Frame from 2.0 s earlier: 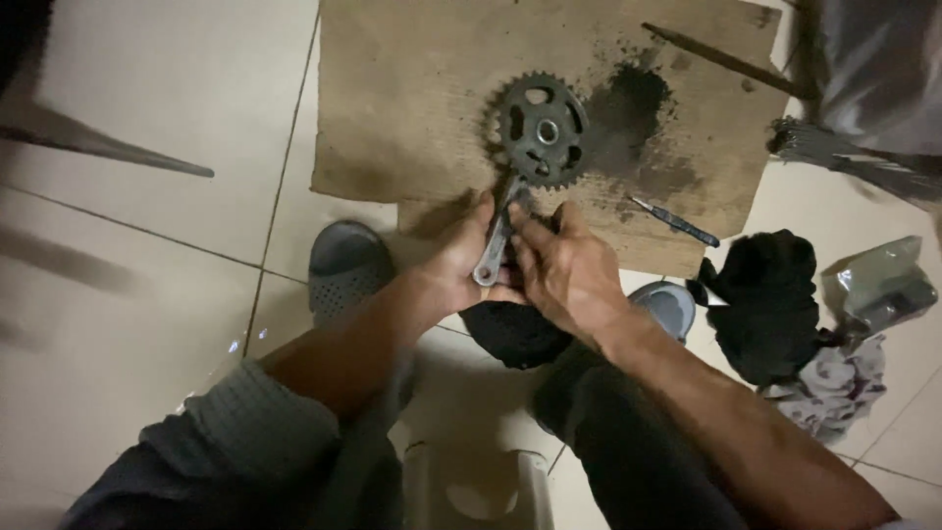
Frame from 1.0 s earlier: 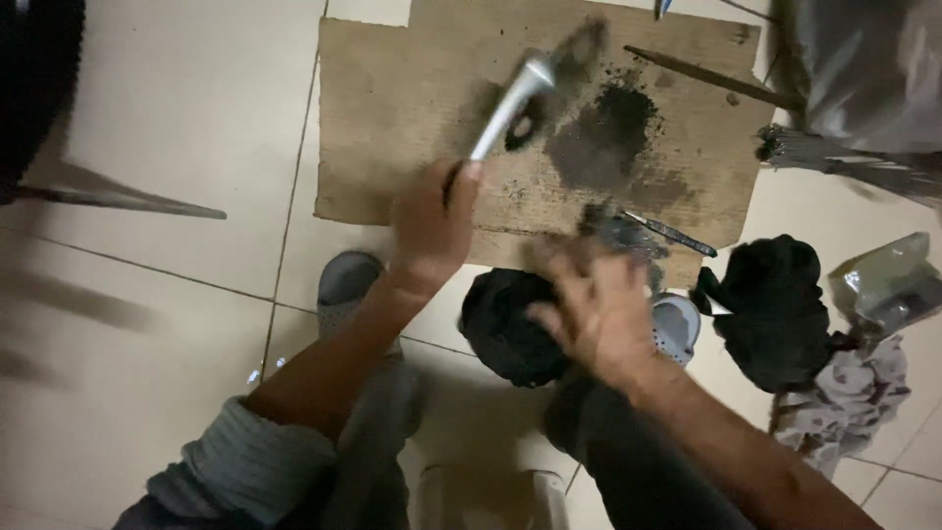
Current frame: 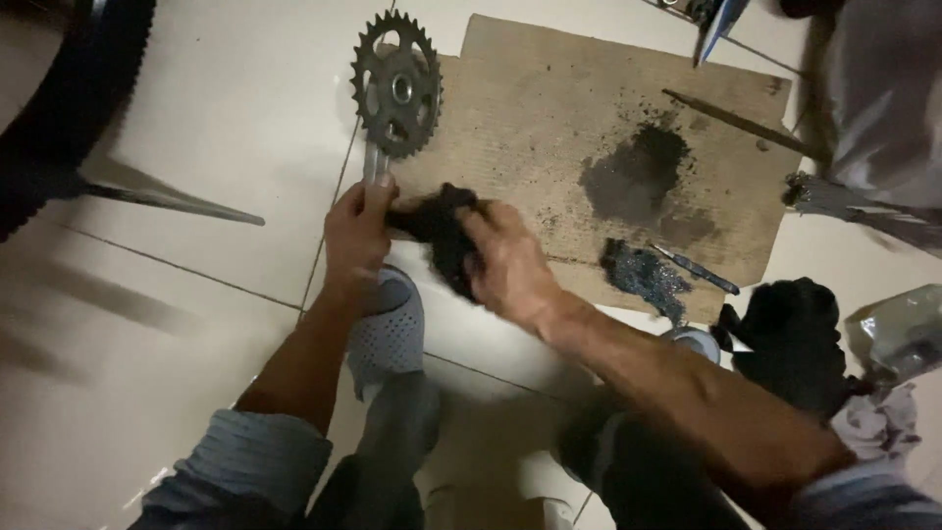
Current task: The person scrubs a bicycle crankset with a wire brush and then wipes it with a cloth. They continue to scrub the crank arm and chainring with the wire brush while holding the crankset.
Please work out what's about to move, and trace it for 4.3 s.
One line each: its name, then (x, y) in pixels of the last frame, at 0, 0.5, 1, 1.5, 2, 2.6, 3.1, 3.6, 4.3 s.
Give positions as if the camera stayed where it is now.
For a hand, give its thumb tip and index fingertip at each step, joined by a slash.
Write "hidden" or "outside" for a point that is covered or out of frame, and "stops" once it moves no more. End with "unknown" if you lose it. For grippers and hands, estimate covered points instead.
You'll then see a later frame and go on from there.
metal crankset with chainring: (393, 109) (387, 116) (394, 120) (491, 147) (522, 179) (530, 193) (526, 202) (522, 193) (522, 193)
steel wool scourer: (645, 277) (645, 277) (645, 277) (645, 277) (623, 270) (641, 270) (659, 267) (619, 282) (628, 258)
crumpled black cloth: (449, 236) (479, 199) (636, 224) (549, 339) stops
left hand: (388, 171)/(394, 187) (387, 180)/(395, 194) (379, 190)/(391, 219) (460, 196)/(479, 233) (473, 212)/(500, 256) (509, 232)/(532, 271) (531, 273)/(513, 308) (647, 227)/(630, 209) (655, 228)/(647, 212)
right hand: (471, 260)/(458, 217) (504, 227)/(506, 182) (653, 235)/(670, 191) (560, 357)/(574, 309) (634, 327)/(635, 264) (658, 280)/(694, 275) (683, 277)/(676, 277) (631, 284)/(632, 286) (649, 265)/(626, 246)

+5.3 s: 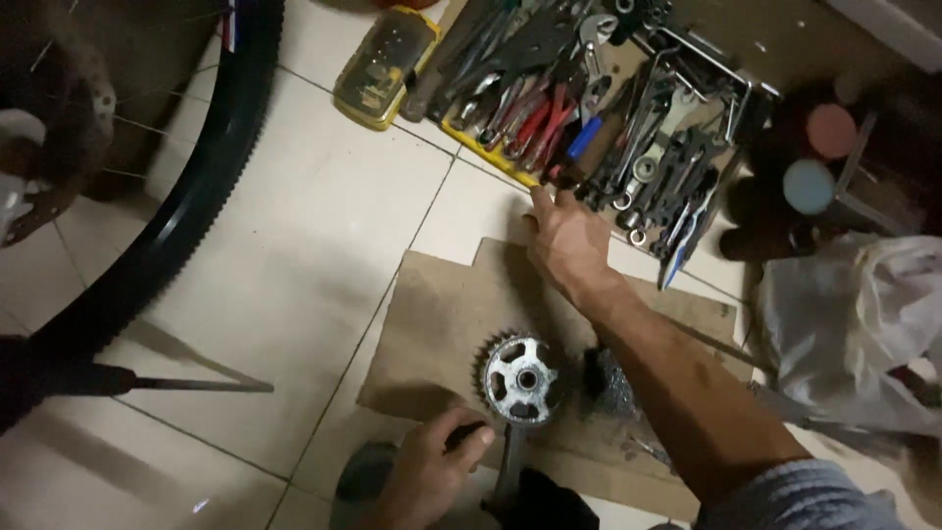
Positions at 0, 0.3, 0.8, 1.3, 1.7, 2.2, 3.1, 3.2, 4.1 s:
blue-handled screwdriver: (583, 140) (583, 140) (583, 140) (583, 140) (583, 140) (589, 134) (719, 139) (710, 149) (639, 157)
wooden-handled tool: (601, 146) (601, 146) (601, 146) (601, 146) (601, 146) (611, 126) (683, 130) (683, 137) hidden
left hand: (487, 432)/(489, 429) (480, 426)/(480, 421) (492, 417)/(502, 413) (494, 423)/(493, 416) (499, 422)/(499, 414) (484, 423)/(485, 415) (480, 424)/(476, 422) stops
right hand: (552, 229)/(541, 208) (534, 201)/(541, 196) (496, 239)/(504, 235) (579, 261)/(582, 259) (585, 225)/(605, 216) (587, 186)/(573, 157) (690, 149)/(717, 138) (680, 163)/(710, 149) (633, 174)/(643, 151)

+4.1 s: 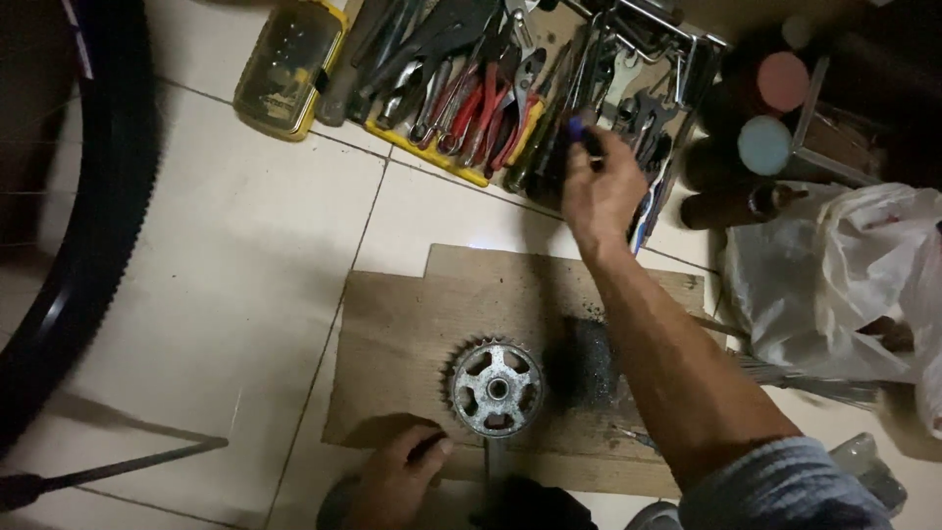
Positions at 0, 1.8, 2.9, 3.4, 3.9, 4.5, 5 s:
steel wool scourer: (587, 362) (587, 362) (592, 346) (507, 463) (499, 486) (493, 478) (485, 462)
blue-handled screwdriver: (581, 135) (551, 150) hidden hidden hidden hidden hidden
thin metal pick: hidden hidden hidden (509, 510) (507, 489) (507, 477) (493, 478)
left hand: (449, 440)/(447, 442) (461, 467)/(454, 462) (509, 502)/(486, 513) (496, 474)/(501, 476) (485, 460)/(481, 472) (475, 453)/(475, 474) (466, 453)/(469, 483)
right hand: (579, 153)/(586, 126) (666, 106)/(651, 109) (583, 385)/(596, 367) (520, 516)/(520, 489) (529, 518)/(519, 498) (526, 508)/(513, 494) (509, 505)/(499, 490)

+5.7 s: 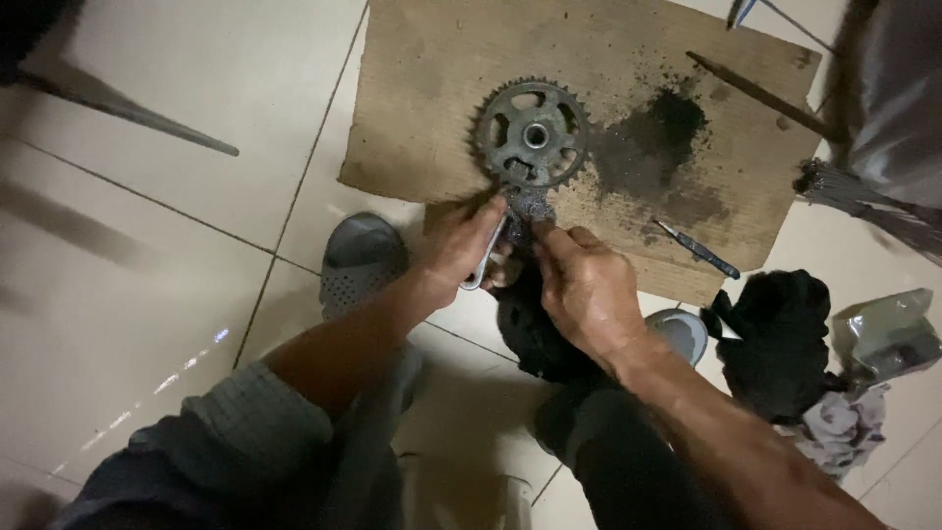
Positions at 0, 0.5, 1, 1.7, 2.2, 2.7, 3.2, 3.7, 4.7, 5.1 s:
steel wool scourer: (530, 215) (523, 208) (529, 206) (537, 198) (544, 196) (538, 198) (534, 202) (547, 202) stops
thin metal pick: hidden hidden hidden hidden hidden hidden (535, 214) (557, 217) (551, 208) (549, 204)
left hand: (505, 198)/(504, 220) (496, 210)/(502, 232) (499, 207)/(503, 239) (500, 208)/(516, 241) (506, 199)/(520, 232) stops
right hand: (539, 250)/(532, 239) (535, 246)/(523, 234) (530, 242)/(520, 235) (546, 212)/(547, 221) (560, 206)/(558, 206) (543, 216)/(544, 221) (548, 235)/(541, 240) (561, 239)/(564, 228) (552, 225)/(548, 219) (562, 238)/(559, 227)

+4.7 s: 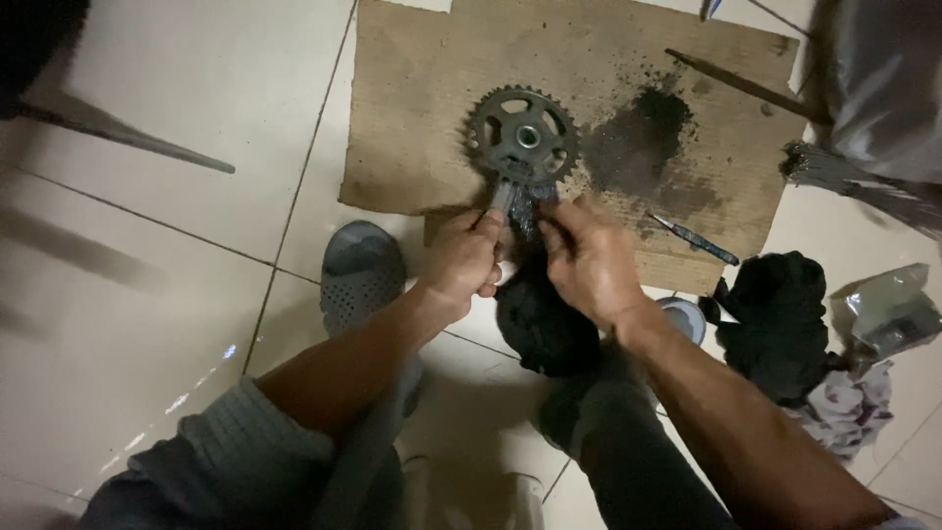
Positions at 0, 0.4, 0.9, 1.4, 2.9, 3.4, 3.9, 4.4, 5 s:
steel wool scourer: (533, 205) (533, 207) (537, 205) (537, 200) (528, 204) (534, 208) (534, 219) (550, 217) (600, 255)
thin metal pick: (540, 210) (538, 207) hidden hidden hidden hidden (533, 248) (555, 206) (604, 204)
left hand: (491, 210)/(507, 238) (495, 213)/(507, 233) (496, 217)/(508, 240) (495, 212)/(504, 240) (496, 213)/(508, 237) (497, 217)/(507, 230) (506, 229)/(509, 239) (525, 237)/(534, 246) (500, 192)/(525, 213)
right hand: (543, 227)/(538, 221) (553, 239)/(549, 229) (546, 225)/(538, 218) (541, 233)/(537, 233) (530, 255)/(535, 219) (535, 259)/(528, 246) (552, 265)/(544, 262) (532, 249)/(566, 202) (616, 232)/(609, 256)

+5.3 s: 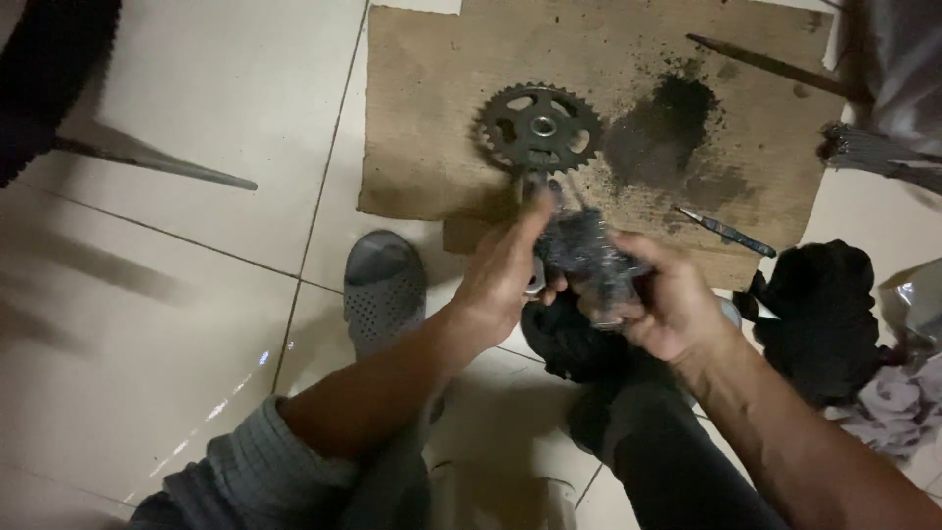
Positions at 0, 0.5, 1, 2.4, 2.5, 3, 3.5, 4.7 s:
steel wool scourer: (589, 256) (559, 271) (548, 265) (537, 263) (533, 264) (524, 229) (523, 221) (521, 219)
thin metal pick: (578, 199) (578, 228) (557, 227) (539, 213) (534, 216) hidden hidden hidden
left hand: (549, 194)/(560, 236) (541, 228)/(533, 238) (526, 223)/(527, 242) (506, 213)/(516, 224) (501, 198)/(508, 231) (496, 207)/(510, 242) (499, 203)/(507, 244) (489, 203)/(512, 256)
right hand: (606, 222)/(584, 251) (604, 245)/(581, 240) (579, 250)/(560, 234) (572, 246)/(550, 232) (565, 262)/(558, 260) (554, 246)/(545, 202) (557, 234)/(549, 198) (548, 249)/(551, 209)

